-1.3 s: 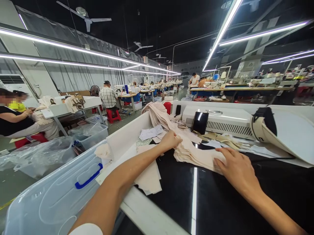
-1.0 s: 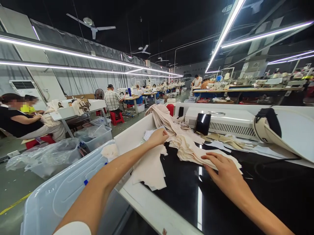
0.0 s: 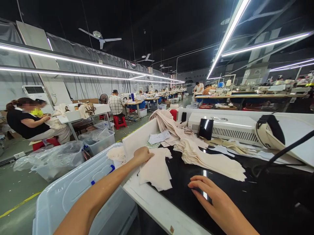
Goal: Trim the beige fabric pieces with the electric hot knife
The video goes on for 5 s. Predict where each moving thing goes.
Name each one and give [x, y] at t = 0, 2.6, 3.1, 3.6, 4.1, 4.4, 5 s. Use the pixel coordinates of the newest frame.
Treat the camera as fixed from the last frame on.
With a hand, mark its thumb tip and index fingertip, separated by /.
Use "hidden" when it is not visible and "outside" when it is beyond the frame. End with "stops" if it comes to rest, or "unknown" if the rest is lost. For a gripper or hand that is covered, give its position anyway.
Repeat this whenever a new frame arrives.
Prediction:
black electric hot knife: hidden hidden hidden outside outside outside [304, 166]
thin beige fabric piece: [156, 168] [210, 212] [203, 181] [219, 215] [207, 215] [214, 226] [210, 228]
left hand: [155, 155]/[151, 153] [215, 212]/[194, 207] [177, 180]/[170, 181] [216, 214]/[218, 214] outside outside outside
right hand: [193, 188]/[188, 190] [219, 205]/[225, 201] [228, 191]/[228, 189] [230, 233]/[223, 230] unknown

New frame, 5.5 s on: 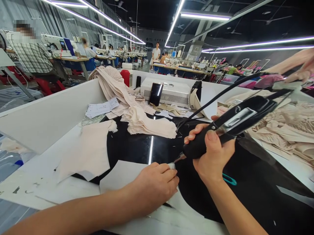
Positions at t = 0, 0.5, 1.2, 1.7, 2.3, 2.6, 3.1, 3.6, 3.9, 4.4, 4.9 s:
black electric hot knife: [227, 125] [223, 123] [224, 127] [224, 126] [226, 126] [223, 127] [220, 127] [218, 128] [221, 127] [259, 139] [288, 158]
thin beige fabric piece: [145, 184] [144, 184] [143, 184] [143, 184] [143, 183] [142, 184] [142, 184] [143, 184] [142, 182] [135, 170] [133, 170]
left hand: [177, 185]/[172, 182] [177, 184]/[174, 180] [176, 184]/[172, 177] [176, 184]/[171, 176] [177, 184]/[172, 174] [175, 185]/[172, 176] [176, 184]/[172, 175] [176, 184]/[171, 176] [175, 183]/[170, 177] [163, 163]/[162, 159] [181, 195]/[180, 188]
right hand: [204, 125]/[209, 125] [202, 124]/[204, 122] [202, 128]/[204, 129] [202, 127]/[204, 129] [204, 126]/[207, 128] [200, 127]/[205, 127] [196, 127]/[204, 123] [193, 128]/[201, 125] [195, 128]/[204, 122] [215, 135]/[224, 132] [229, 149]/[234, 140]

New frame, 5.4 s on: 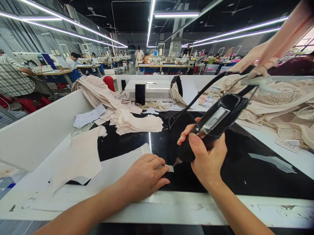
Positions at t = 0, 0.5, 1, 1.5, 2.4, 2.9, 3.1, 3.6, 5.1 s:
black electric hot knife: [212, 127] [210, 126] [209, 126] [210, 126] [213, 132] [219, 132] [220, 132] [219, 132] [211, 123]
left hand: [170, 182]/[169, 171] [169, 181]/[169, 170] [169, 181]/[170, 171] [169, 181]/[169, 171] [165, 171]/[168, 169] [160, 164]/[162, 166] [157, 160]/[161, 164] [157, 166]/[163, 171] [165, 176]/[163, 176]
right hand: [187, 131]/[195, 123] [188, 129]/[194, 125] [184, 129]/[192, 128] [185, 130]/[194, 128] [186, 135]/[194, 130] [192, 136]/[200, 127] [192, 137]/[200, 127] [193, 136]/[200, 127] [184, 128]/[196, 121]

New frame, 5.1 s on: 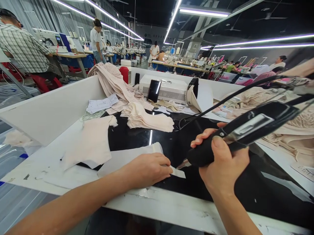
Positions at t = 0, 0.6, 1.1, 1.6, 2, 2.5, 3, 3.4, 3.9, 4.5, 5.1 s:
black electric hot knife: [240, 133] [248, 136] [248, 137] [249, 140] [245, 141] [250, 138] [236, 137] [235, 137] [226, 135] [230, 130] [215, 129]
thin beige fabric piece: [135, 161] [135, 159] [135, 160] [135, 160] [135, 160] [134, 157] [132, 155] [132, 155] [136, 155] [146, 164] [147, 177]
left hand: [169, 175]/[166, 175] [168, 174]/[166, 175] [168, 173]/[167, 175] [168, 173]/[167, 175] [167, 173]/[167, 174] [169, 167]/[171, 168] [173, 173]/[176, 171] [172, 173]/[176, 170] [170, 168]/[172, 163] [148, 166]/[145, 171] [160, 165]/[168, 153]
right hand: [207, 132]/[219, 127] [214, 135]/[224, 131] [214, 137]/[223, 131] [211, 138]/[222, 132] [212, 139]/[223, 134] [219, 133]/[228, 132] [209, 133]/[217, 134] [209, 132]/[215, 134] [205, 132]/[212, 128] [210, 125]/[212, 128] [196, 126]/[201, 128]

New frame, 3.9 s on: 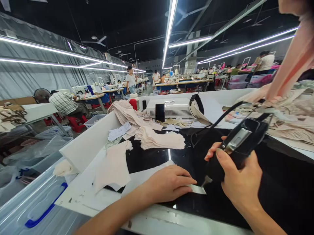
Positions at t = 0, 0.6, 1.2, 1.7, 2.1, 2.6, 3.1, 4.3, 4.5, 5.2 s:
black electric hot knife: [235, 146] [235, 140] [219, 141] [214, 140] [216, 139] [215, 139] [213, 139] [208, 135] [210, 137] [208, 139]
thin beige fabric piece: [155, 178] [165, 186] [170, 203] [168, 204] stops
left hand: [192, 191]/[195, 185] [168, 189]/[166, 195] [181, 187]/[186, 172] [180, 192]/[180, 176] [181, 193]/[182, 176] [182, 194]/[181, 177] [179, 191]/[183, 173] [179, 194]/[183, 177] stops
right hand: [212, 146]/[221, 141] [213, 138]/[220, 141] [200, 140]/[207, 142] [194, 140]/[201, 140] [196, 139]/[204, 139] [195, 139]/[203, 139] [193, 139]/[201, 139] [190, 137]/[197, 138] [191, 138]/[198, 139] [189, 140]/[196, 140]

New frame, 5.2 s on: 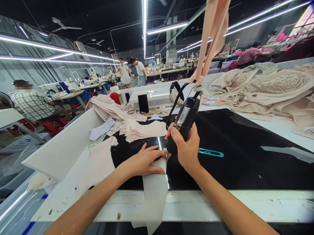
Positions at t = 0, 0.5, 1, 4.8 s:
black electric hot knife: [184, 123] [187, 127] [186, 126] [193, 121]
thin beige fabric piece: [155, 190] [155, 191] [154, 191] [157, 168]
left hand: [166, 176]/[167, 162] [165, 176]/[167, 161] [164, 175]/[168, 160] [148, 164]/[155, 163]
right hand: [167, 126]/[174, 126] [171, 130]/[176, 129] [169, 129]/[175, 129] [177, 130]/[186, 123]

